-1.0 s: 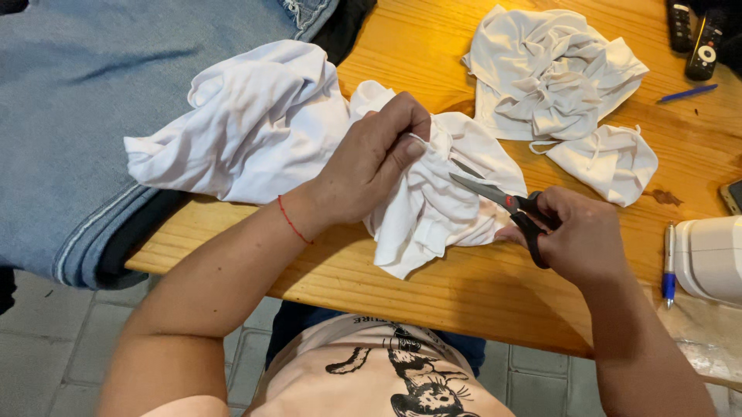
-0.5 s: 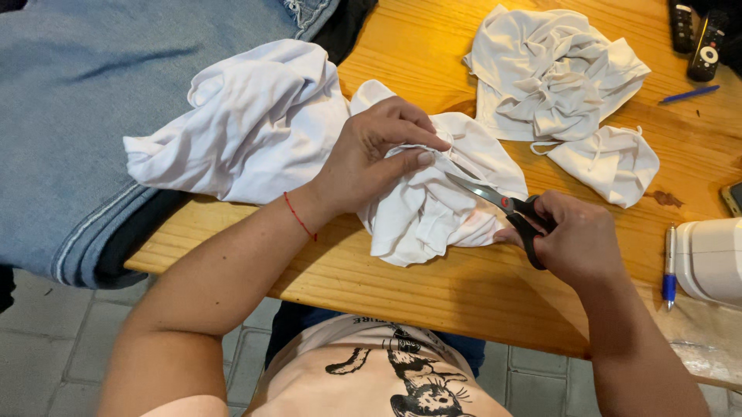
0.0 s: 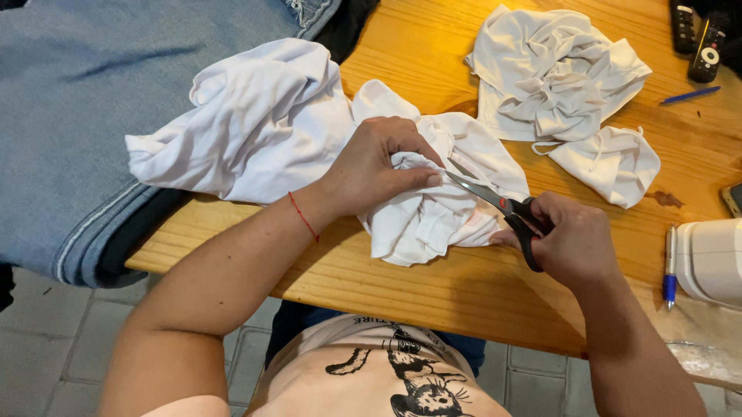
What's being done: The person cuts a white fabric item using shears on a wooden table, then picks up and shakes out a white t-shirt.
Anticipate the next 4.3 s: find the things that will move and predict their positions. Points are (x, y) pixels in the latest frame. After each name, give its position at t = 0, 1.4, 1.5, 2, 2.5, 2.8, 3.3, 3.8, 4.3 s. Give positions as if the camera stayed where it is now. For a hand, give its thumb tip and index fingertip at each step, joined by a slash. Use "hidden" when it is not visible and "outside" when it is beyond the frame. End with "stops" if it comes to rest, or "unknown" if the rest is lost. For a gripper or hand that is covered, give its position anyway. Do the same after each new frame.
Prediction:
black-handled shears: (504, 205) (493, 193) (495, 193) (495, 195) (489, 192) (499, 194) (489, 189) (499, 191) (486, 188)
left hand: (443, 178)/(441, 168) (439, 166)/(439, 164) (431, 167)/(438, 162) (436, 169)/(440, 163) (437, 172)/(443, 167) (433, 167)/(433, 164) (437, 166)/(433, 166) (427, 169)/(434, 163) (444, 170)/(439, 170)
right hand: (492, 238)/(539, 231) (488, 227)/(535, 214) (491, 225)/(539, 215) (488, 227)/(536, 219) (482, 224)/(530, 213) (490, 225)/(537, 216) (484, 222)/(531, 209) (493, 220)/(545, 213) (480, 219)/(525, 206)

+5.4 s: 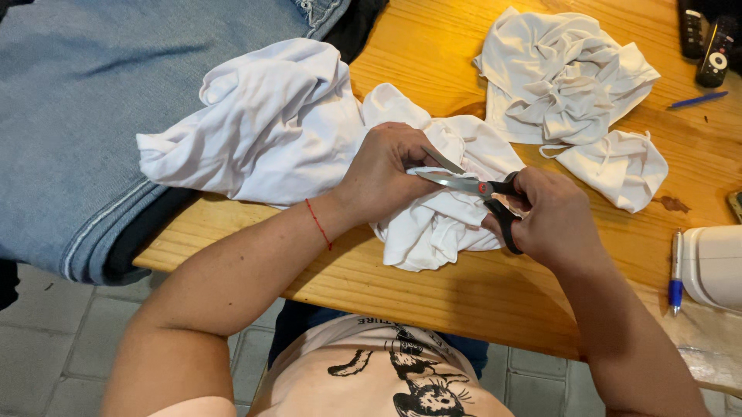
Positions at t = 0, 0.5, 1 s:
black-handled shears: (482, 188) (497, 144) (465, 134)
left hand: (458, 182)/(451, 175) (449, 175)/(451, 162) (447, 175)/(432, 169)
right hand: (484, 214)/(518, 204) (503, 200)/(522, 191) (489, 164)/(494, 163)

